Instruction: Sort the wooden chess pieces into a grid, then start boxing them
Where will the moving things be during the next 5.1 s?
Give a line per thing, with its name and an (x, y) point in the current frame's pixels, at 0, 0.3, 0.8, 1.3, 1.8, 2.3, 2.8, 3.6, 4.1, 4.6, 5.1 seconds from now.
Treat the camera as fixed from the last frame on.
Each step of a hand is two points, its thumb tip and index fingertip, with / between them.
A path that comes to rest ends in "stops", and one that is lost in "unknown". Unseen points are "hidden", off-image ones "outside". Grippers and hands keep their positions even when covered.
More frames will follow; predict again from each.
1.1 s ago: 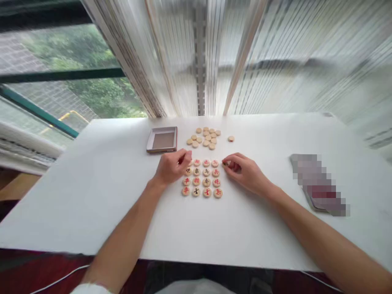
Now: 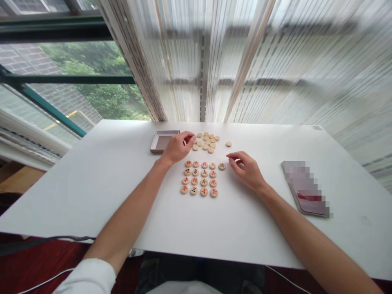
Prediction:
round wooden chess piece with black character: (190, 143) (190, 143) (190, 145) (189, 146) (188, 145) (202, 150) (223, 162) (223, 158) (225, 158) (226, 161) (225, 162)
left hand: (195, 137)/(196, 138) (194, 145)/(194, 140) (189, 148)/(189, 145) (189, 148)/(190, 142) (187, 149)/(190, 146) (202, 154)/(204, 153) (224, 168)/(226, 170) (226, 164)/(227, 168) (228, 162)/(229, 167) (228, 163)/(225, 166) (229, 166)/(228, 161)
right hand: (230, 159)/(226, 158) (232, 157)/(229, 156) (231, 158)/(229, 157) (223, 171)/(220, 162) (223, 169)/(220, 162) (221, 169)/(222, 154) (224, 170)/(223, 161) (228, 165)/(224, 157) (229, 165)/(227, 158) (226, 167)/(228, 159) (224, 169)/(226, 163)

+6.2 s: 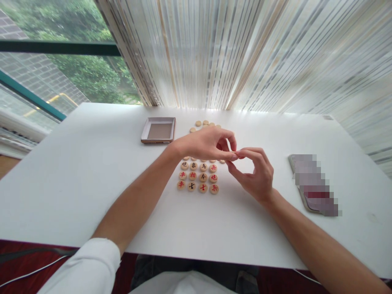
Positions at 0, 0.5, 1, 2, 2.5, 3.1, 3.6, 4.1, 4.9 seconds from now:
round wooden chess piece with black character: (234, 154) (232, 153) (230, 155) (225, 161) (224, 162) (225, 158) (224, 159) (225, 161) (229, 161)
left hand: (238, 159)/(235, 155) (230, 159)/(230, 152) (232, 157)/(225, 153) (222, 163)/(220, 158) (221, 165)/(220, 159) (219, 163)/(220, 158) (219, 163)/(219, 157) (227, 168)/(222, 160) (231, 164)/(219, 168)
right hand: (231, 160)/(236, 155) (231, 161)/(234, 151) (230, 161)/(234, 152) (226, 168)/(225, 159) (223, 169)/(224, 157) (224, 165)/(226, 157) (226, 165)/(226, 158) (224, 166)/(227, 161) (225, 167)/(230, 161)

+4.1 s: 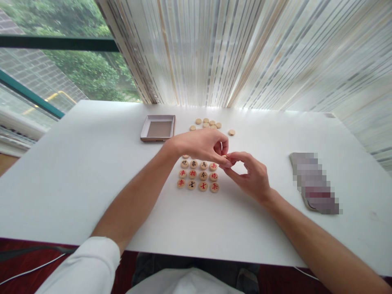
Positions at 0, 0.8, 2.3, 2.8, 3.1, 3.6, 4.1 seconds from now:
left hand: (228, 167)/(223, 159) (232, 163)/(220, 167) stops

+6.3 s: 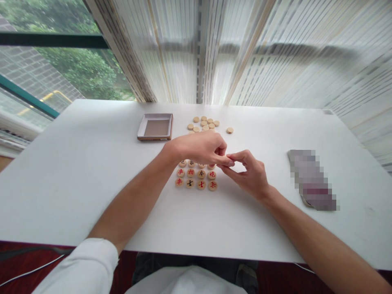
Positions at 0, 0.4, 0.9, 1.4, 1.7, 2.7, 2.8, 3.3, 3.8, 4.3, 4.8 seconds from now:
round wooden chess piece with black character: (228, 161) (227, 159) (228, 157) (227, 159) (228, 159) (233, 150) (233, 151) (232, 156) stops
left hand: (233, 167)/(217, 165) (230, 161)/(218, 167) (227, 158)/(218, 166) (226, 159)/(221, 166) (225, 160)/(221, 167) (213, 148)/(208, 153) (212, 148)/(207, 152) (211, 147)/(210, 151) (210, 149)/(208, 154) (204, 140)/(204, 143) (212, 139)/(214, 135)
right hand: (221, 166)/(229, 161) (221, 166)/(230, 161) (223, 164)/(230, 156) (223, 165)/(230, 159) (223, 165)/(230, 159) (236, 147)/(240, 149) (236, 148)/(239, 151) (233, 154)/(235, 156) (234, 154)/(236, 156) (235, 153)/(235, 155) (236, 151)/(238, 154)

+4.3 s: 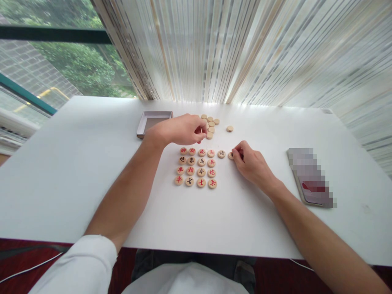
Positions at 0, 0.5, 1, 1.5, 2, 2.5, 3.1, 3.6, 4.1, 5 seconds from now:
round wooden chess piece with red character: (209, 136) (209, 136) (210, 135) (211, 135) (213, 133) (233, 139) (237, 150) (236, 148) (237, 148) (235, 144)
left hand: (203, 138)/(204, 141) (211, 138)/(214, 133) (213, 140)/(211, 138) (213, 139)/(211, 139) (214, 136)/(213, 133) (236, 143)/(232, 138) (240, 154)/(234, 151) (240, 150)/(235, 151) (238, 147)/(236, 148) (234, 149)/(235, 142)
right hand: (234, 151)/(235, 154) (236, 149)/(237, 152) (238, 147)/(240, 151) (238, 147)/(241, 152) (238, 148)/(240, 151) (231, 154)/(238, 144) (234, 153)/(236, 150) (234, 152)/(236, 147) (231, 153)/(237, 144) (234, 152)/(236, 140)

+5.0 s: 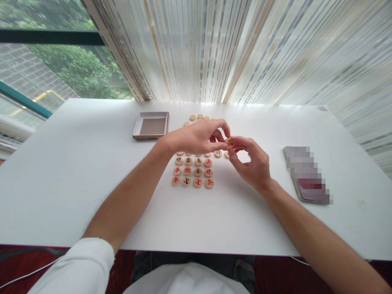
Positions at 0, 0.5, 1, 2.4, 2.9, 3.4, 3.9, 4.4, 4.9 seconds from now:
left hand: (229, 148)/(231, 141) (229, 147)/(229, 141) (230, 150)/(228, 143) (236, 150)/(234, 140) (235, 150)/(235, 142) (234, 151)/(235, 146) (228, 150)/(236, 146) (229, 152)/(236, 149) (231, 155)/(231, 155)
right hand: (230, 151)/(231, 139) (230, 151)/(233, 140) (228, 153)/(232, 140) (233, 149)/(237, 136) (236, 149)/(234, 137) (234, 150)/(237, 141) (231, 150)/(234, 141) (228, 152)/(234, 144) (230, 151)/(236, 151)

